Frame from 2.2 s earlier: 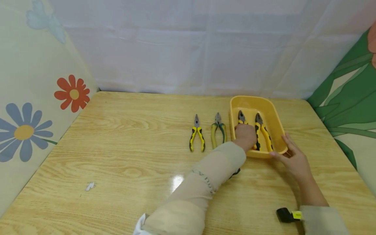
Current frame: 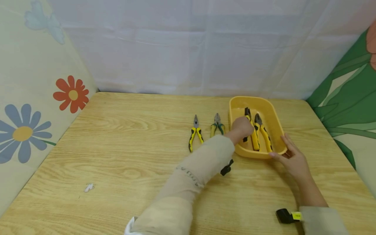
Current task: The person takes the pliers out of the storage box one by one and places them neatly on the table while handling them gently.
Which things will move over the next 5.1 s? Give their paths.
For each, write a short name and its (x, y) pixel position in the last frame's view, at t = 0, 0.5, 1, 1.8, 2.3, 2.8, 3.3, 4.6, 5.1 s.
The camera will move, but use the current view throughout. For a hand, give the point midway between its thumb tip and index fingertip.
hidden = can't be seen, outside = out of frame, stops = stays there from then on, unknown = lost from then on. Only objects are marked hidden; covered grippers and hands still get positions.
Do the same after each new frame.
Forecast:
yellow and black combination pliers: (250, 121) (253, 119) (254, 116) (248, 114) (245, 115) (239, 116) (233, 116) (222, 119) (218, 120)
left hand: (250, 131) (251, 129) (252, 127) (245, 125) (241, 124) (235, 126) (230, 126) (218, 130) (215, 131)

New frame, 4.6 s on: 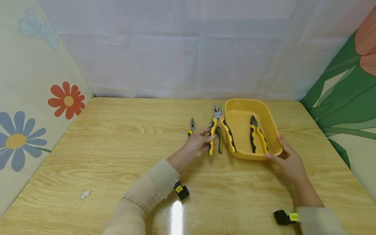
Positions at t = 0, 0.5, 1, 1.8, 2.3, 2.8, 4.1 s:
yellow and black combination pliers: (219, 121) (214, 123) (209, 123) (202, 121) (198, 122) (193, 123) (180, 126)
left hand: (215, 132) (211, 133) (206, 133) (199, 133) (194, 133) (189, 134) (176, 137)

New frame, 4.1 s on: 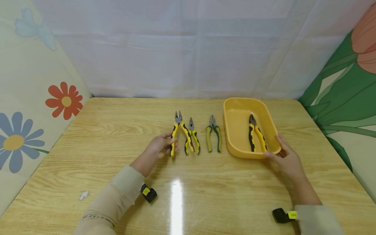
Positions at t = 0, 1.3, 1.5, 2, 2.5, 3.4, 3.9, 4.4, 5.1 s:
yellow and black combination pliers: (179, 126) (171, 128) (171, 129) stops
left hand: (175, 136) (166, 137) (166, 138) (167, 139) stops

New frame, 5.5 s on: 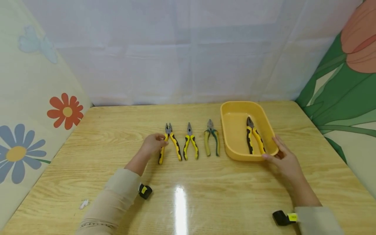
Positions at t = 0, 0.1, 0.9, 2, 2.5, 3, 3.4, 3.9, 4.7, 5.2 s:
left hand: (167, 140) (169, 140) (183, 138) (201, 137) (210, 134) (215, 134) (224, 135) (230, 133) (240, 132) (246, 134)

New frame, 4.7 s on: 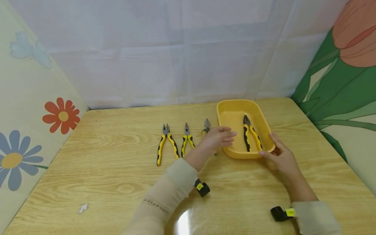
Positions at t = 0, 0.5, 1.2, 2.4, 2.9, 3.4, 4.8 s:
left hand: (237, 131) (242, 132) (247, 131) (251, 133) (251, 133) (250, 132) (255, 137)

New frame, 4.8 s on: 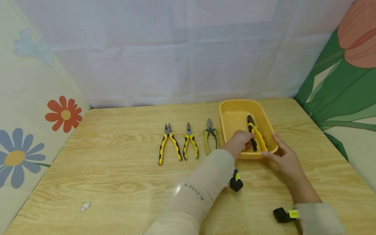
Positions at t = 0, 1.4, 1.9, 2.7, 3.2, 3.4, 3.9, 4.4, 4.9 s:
yellow and black combination pliers: (253, 129) (253, 130) (252, 130) (252, 127) (253, 123) (254, 120) (254, 117) (255, 118) (248, 120)
left hand: (257, 137) (256, 141) (255, 142) (254, 139) (253, 134) (254, 134) (255, 132) (254, 133) (247, 134)

